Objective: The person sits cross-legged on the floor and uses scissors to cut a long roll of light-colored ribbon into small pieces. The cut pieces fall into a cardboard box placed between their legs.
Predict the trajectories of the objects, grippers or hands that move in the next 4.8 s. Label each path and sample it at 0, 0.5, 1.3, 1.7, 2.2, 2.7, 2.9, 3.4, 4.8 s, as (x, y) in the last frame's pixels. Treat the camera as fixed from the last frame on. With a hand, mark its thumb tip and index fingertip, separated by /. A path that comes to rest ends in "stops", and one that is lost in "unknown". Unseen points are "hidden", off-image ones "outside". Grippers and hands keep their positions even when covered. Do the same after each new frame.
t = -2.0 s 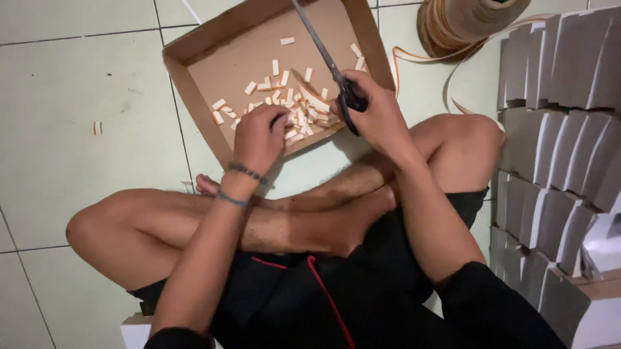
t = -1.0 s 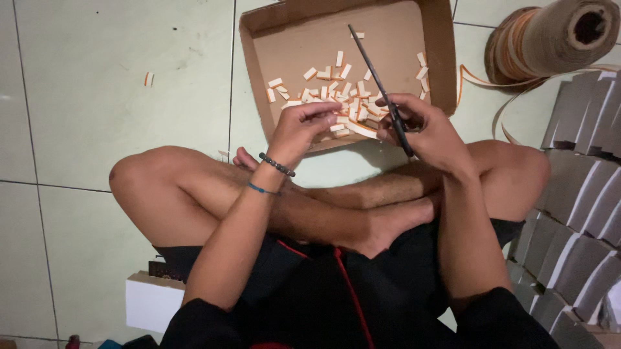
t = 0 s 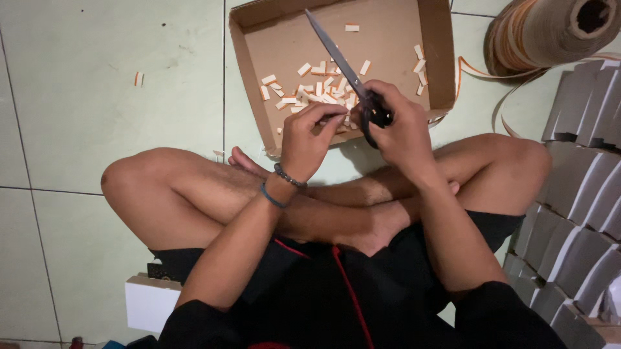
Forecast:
black-handled scissors: (357, 86) (367, 82) (363, 83) (362, 84) (360, 85) (360, 86) (408, 89) (353, 178) (343, 140)
long white ribbon with orange edge: (353, 114) (353, 115) (352, 115) (353, 116) (353, 117) (354, 118) (366, 120) (378, 110) (372, 113)
left hand: (341, 116)/(347, 109) (342, 116)/(349, 111) (342, 117)/(349, 110) (346, 119)/(350, 111) (349, 121)/(351, 113) (347, 123)/(349, 117) (340, 115)/(343, 114) (326, 102)/(329, 98) (327, 107)/(329, 103)
right hand: (354, 115)/(363, 87) (353, 116)/(361, 90) (352, 121)/(359, 91) (353, 121)/(360, 90) (353, 122)/(359, 89) (351, 121)/(359, 92) (384, 103)/(398, 67) (344, 191)/(330, 191) (331, 157)/(326, 146)

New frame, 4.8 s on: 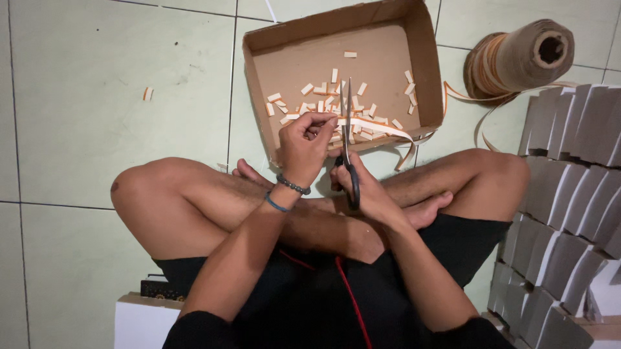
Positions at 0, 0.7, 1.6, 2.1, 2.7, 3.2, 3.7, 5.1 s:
black-handled scissors: (346, 151) (346, 150) (365, 144) (385, 96) (390, 99) (396, 96) (383, 109) (370, 101)
long white ribbon with orange edge: (374, 126) (372, 122) (387, 123) (369, 108) (366, 116) (376, 112) (366, 125) (353, 131)
left hand: (333, 120)/(336, 116) (333, 119)/(334, 116) (339, 128)/(336, 120) (333, 125)/(335, 121) (337, 127)/(339, 118) (339, 114)/(335, 106) (333, 128)/(337, 119) (344, 132)/(345, 124)
right hand: (337, 165)/(330, 157) (335, 168)/(332, 159) (347, 160)/(354, 149) (389, 124)/(399, 106) (381, 129)/(388, 105) (389, 127)/(398, 104) (382, 139)/(383, 110) (355, 137)/(366, 109)

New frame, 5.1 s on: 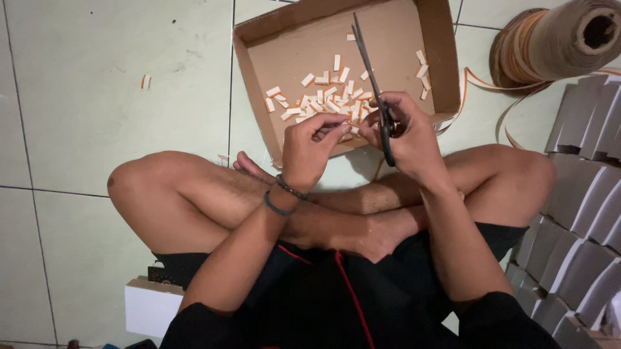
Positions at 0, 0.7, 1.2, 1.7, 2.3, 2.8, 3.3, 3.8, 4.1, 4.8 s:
black-handled scissors: (376, 93) (378, 92) (377, 94) (376, 94) (370, 97) (361, 184) (348, 160) (351, 156) stops
long white ribbon with orange edge: (356, 127) (357, 126) (358, 126) (359, 125) (358, 127) (354, 83) (365, 122) (373, 119) (372, 119) (383, 91)
left hand: (347, 127)/(349, 118) (349, 128)/(351, 117) (348, 125)/(352, 120) (349, 126)/(355, 120) (353, 129)/(356, 125) (310, 97)/(308, 88) (330, 123)/(327, 116) (335, 125)/(333, 119) (334, 124)/(332, 119) (339, 126)/(337, 119)
right hand: (359, 133)/(372, 102) (358, 132)/(372, 99) (355, 135)/(369, 101) (356, 134)/(370, 101) (354, 135)/(367, 103) (332, 217)/(346, 174) (339, 183)/(331, 170) (339, 177)/(334, 161) stops

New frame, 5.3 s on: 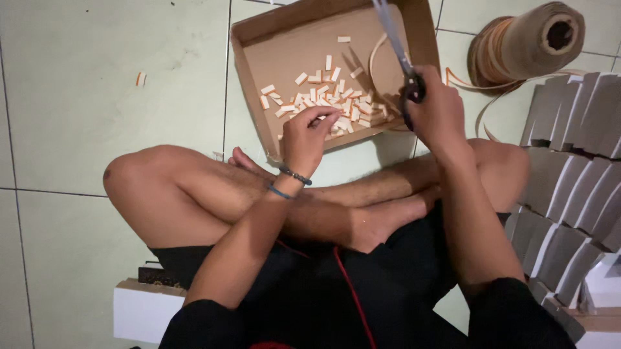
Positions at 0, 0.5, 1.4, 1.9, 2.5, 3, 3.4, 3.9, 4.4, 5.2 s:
black-handled scissors: (405, 65) (378, 60) (439, 73) (439, 64) (380, 84) (373, 89) (371, 88) (374, 87) stops
long white ribbon with orange edge: (375, 56) (366, 66) (382, 88) (364, 97) (356, 108) (353, 115) stops
left hand: (339, 116)/(339, 112) (334, 111)/(336, 101) (315, 97)/(315, 92) (335, 109)/(332, 104) (338, 111)/(345, 106) (342, 119)/(341, 112) (345, 122)/(343, 112) (346, 115)/(348, 107) stops
right hand: (400, 97)/(413, 78) (388, 83)/(387, 64) (402, 77)/(418, 70) (404, 71)/(410, 75) (365, 113)/(373, 90) (360, 121)/(365, 95) (353, 118)/(362, 92) stops

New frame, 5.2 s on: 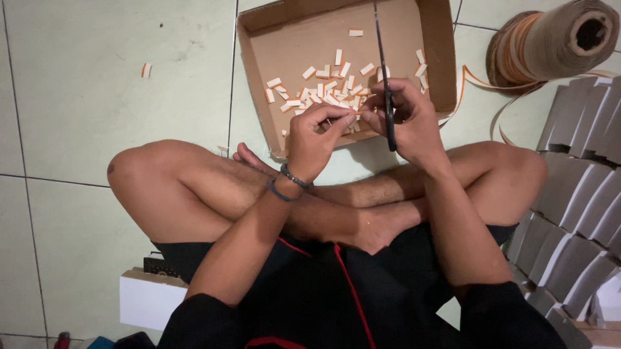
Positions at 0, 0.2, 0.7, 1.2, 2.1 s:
black-handled scissors: (386, 83) (386, 84) (385, 86) (441, 73) (358, 138)
long white ribbon with orange edge: (359, 112) (359, 113) (358, 114) (360, 93) (367, 101)
left hand: (353, 114)/(354, 110) (354, 115)/(354, 111) (352, 117)/(353, 114) (336, 106)/(338, 104) (339, 108)/(340, 104)
right hand: (361, 116)/(373, 88) (363, 115)/(374, 88) (361, 116)/(372, 90) (401, 101)/(412, 79) (346, 162)/(344, 147)

